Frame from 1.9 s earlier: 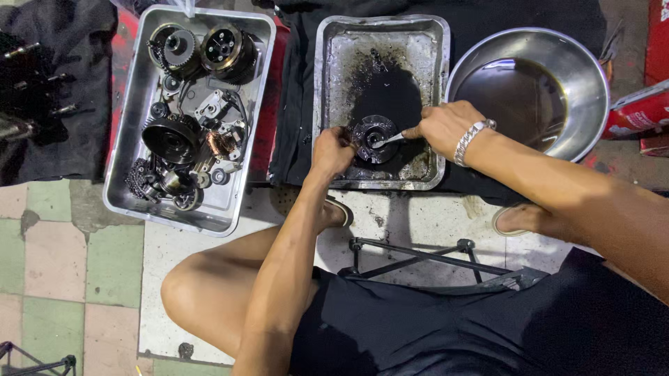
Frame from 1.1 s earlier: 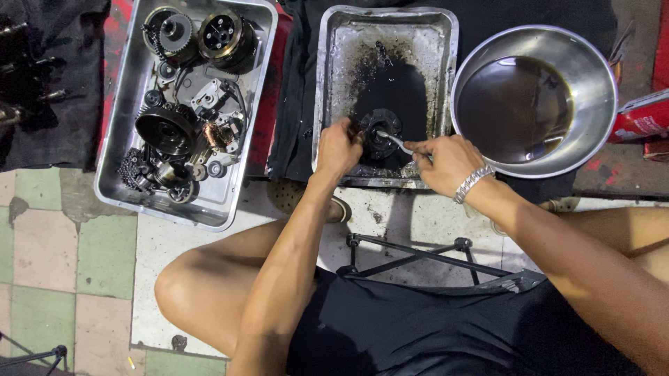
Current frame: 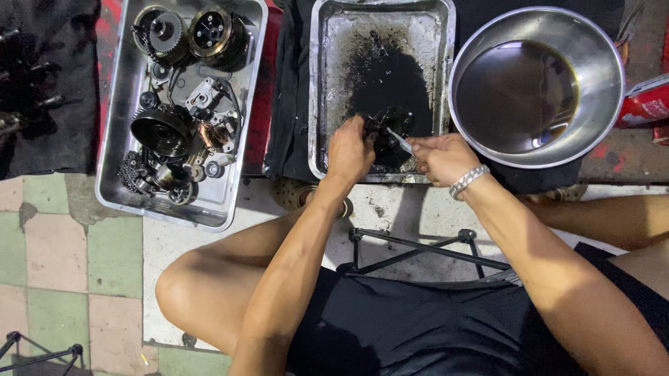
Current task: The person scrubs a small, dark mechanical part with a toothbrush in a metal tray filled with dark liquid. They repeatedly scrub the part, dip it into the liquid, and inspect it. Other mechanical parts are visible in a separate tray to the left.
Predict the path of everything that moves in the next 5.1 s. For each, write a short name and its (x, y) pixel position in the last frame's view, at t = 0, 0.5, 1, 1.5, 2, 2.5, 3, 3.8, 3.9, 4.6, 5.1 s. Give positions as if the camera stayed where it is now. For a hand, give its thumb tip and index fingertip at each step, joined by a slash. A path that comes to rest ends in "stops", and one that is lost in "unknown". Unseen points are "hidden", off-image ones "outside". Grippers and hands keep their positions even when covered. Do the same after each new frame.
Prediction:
white toothbrush: (406, 144) (413, 148) (411, 150) (413, 156) (418, 139) (400, 126) (408, 144) (381, 128) (396, 124) (380, 133) (406, 145)
round dark metal engine part: (388, 133) (389, 134) (391, 135) (399, 140) (374, 128) (373, 126) (376, 125) stops
left hand: (370, 138)/(362, 130) (368, 141)/(367, 128) (371, 140)/(369, 124) (377, 142)/(376, 126) (352, 132)/(347, 125) (351, 128)/(347, 119) (357, 127)/(349, 124) (355, 129)/(355, 126) stops
right hand: (415, 153)/(407, 146) (423, 146)/(405, 150) (422, 148)/(408, 153) (421, 157)/(406, 160) (430, 159)/(425, 139) (429, 141)/(409, 124) (430, 169)/(420, 147) (396, 155)/(387, 133) (409, 147)/(402, 125) (403, 156)/(387, 136) (425, 170)/(414, 147)

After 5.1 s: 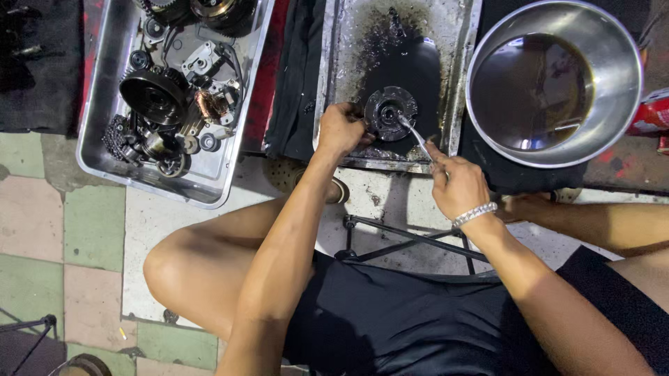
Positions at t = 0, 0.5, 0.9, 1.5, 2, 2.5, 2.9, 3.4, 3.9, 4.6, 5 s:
white toothbrush: (418, 139) (410, 152) (420, 147) (420, 150) (428, 136) (427, 133) (428, 133) (423, 131) (397, 133) (405, 153) (415, 154)
right hand: (436, 166)/(426, 141) (431, 187)/(423, 160) (438, 181)/(432, 155) (433, 182)/(426, 156) (445, 172)/(438, 150) (438, 163)/(434, 136) (443, 167)/(439, 138) (434, 159)/(429, 133) (414, 160)/(401, 132) (433, 180)/(417, 153) (443, 179)/(425, 153)

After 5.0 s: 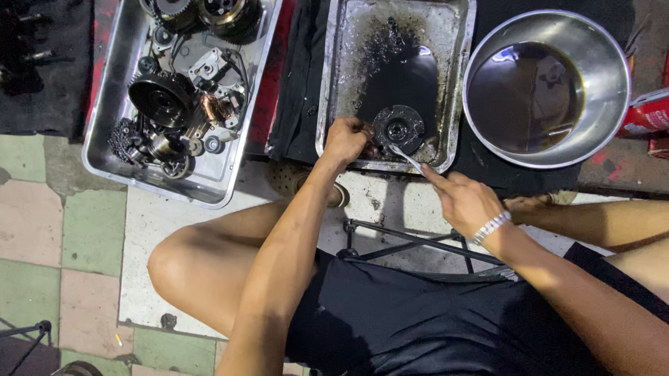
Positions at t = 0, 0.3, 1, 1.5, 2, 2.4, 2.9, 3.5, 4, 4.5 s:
white toothbrush: (414, 163) (407, 155) (410, 157) (425, 142) (428, 121) (420, 133) (415, 164) (403, 167) (416, 152) (420, 152)
left hand: (371, 129)/(374, 133) (374, 129)/(376, 132) (381, 131)/(378, 133) (379, 134)/(374, 131) (380, 132)/(374, 130) (379, 125)/(369, 124) stops
right hand: (441, 187)/(424, 161) (428, 177)/(414, 154) (427, 181)/(419, 162) (469, 152)/(434, 138) (478, 127)/(436, 116) (465, 147)/(428, 129) (426, 184)/(424, 167) (409, 190)/(408, 169) (445, 173)/(423, 154) (446, 179)/(430, 155)

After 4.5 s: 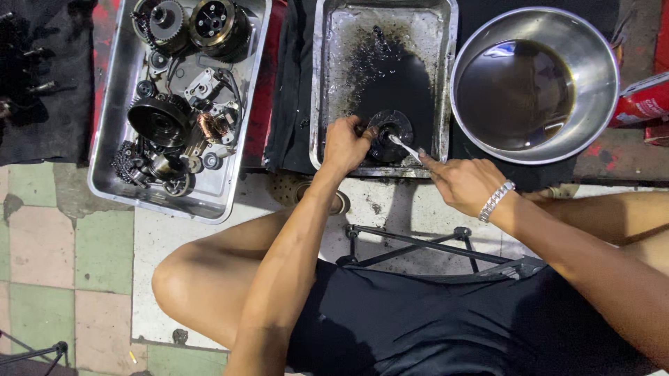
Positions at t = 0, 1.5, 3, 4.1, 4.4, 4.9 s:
white toothbrush: (412, 153) (430, 149) (394, 138) (402, 148) (403, 148) (402, 135)
round dark metal engine part: (389, 136) (379, 125) (375, 121) (377, 123) (384, 123) (385, 123)
left hand: (374, 129)/(366, 125) (382, 149)/(378, 144) (373, 129)/(365, 127) (376, 132)/(371, 127) stops
right hand: (439, 177)/(421, 155) (437, 168)/(433, 155) (402, 177)/(404, 150) (408, 184)/(410, 155) (407, 182)/(410, 157) (400, 160)/(405, 140)

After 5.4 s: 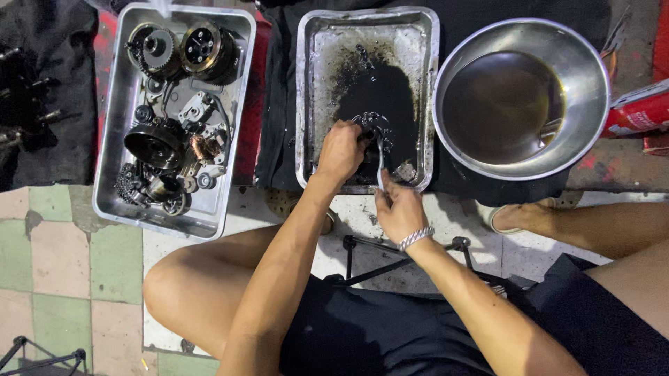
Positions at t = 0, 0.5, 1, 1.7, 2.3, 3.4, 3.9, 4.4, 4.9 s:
white toothbrush: (380, 165) (382, 162) (387, 157) (396, 185) (404, 171) (399, 160) (401, 160) (399, 160) (400, 147)
round dark metal engine part: (369, 135) (372, 135) (371, 133) (365, 142) (374, 154) (377, 159) (377, 154) (377, 150) (372, 142)
left hand: (363, 143)/(359, 138) (363, 145)/(361, 136) (369, 142)/(361, 134) (363, 155)/(366, 152) (366, 180)/(375, 152) (379, 185)/(375, 177) (381, 184)/(375, 176) (381, 180)/(375, 170) (383, 177)/(377, 172)
right hand: (378, 191)/(382, 170) (377, 200)/(389, 172) (385, 194)/(391, 164) (403, 203)/(401, 182) (419, 203)/(411, 170) (427, 206)/(414, 166) (425, 217)/(418, 170) (418, 202)/(410, 163) (431, 191)/(415, 155)

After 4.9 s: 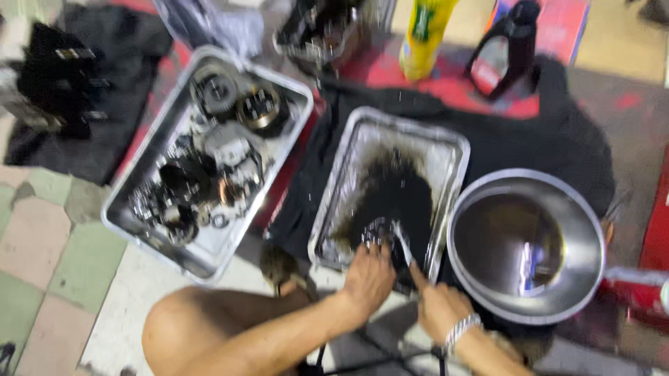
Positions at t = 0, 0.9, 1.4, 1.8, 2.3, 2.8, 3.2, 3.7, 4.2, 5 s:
white toothbrush: (407, 251) (405, 262) (407, 270) (409, 274) (410, 266) (412, 266) (410, 262) (412, 273) (414, 269) (413, 262)
round dark metal engine part: (382, 237) (382, 246) (385, 247) (387, 250) (387, 249) (388, 247) (387, 246) (390, 250) (390, 248) (387, 245)
left hand: (384, 275)/(378, 266) (384, 282)/(379, 266) (384, 277)/(379, 265) (387, 263)/(387, 258) (383, 260)/(387, 253) stops
right hand: (427, 305)/(419, 263) (435, 314)/(418, 274) (423, 315)/(418, 274) (430, 322)/(420, 278) (429, 322)/(422, 276) (432, 322)/(424, 275) (435, 326)/(425, 275) (431, 325)/(421, 277) (434, 325)/(425, 279) (449, 311)/(423, 266)

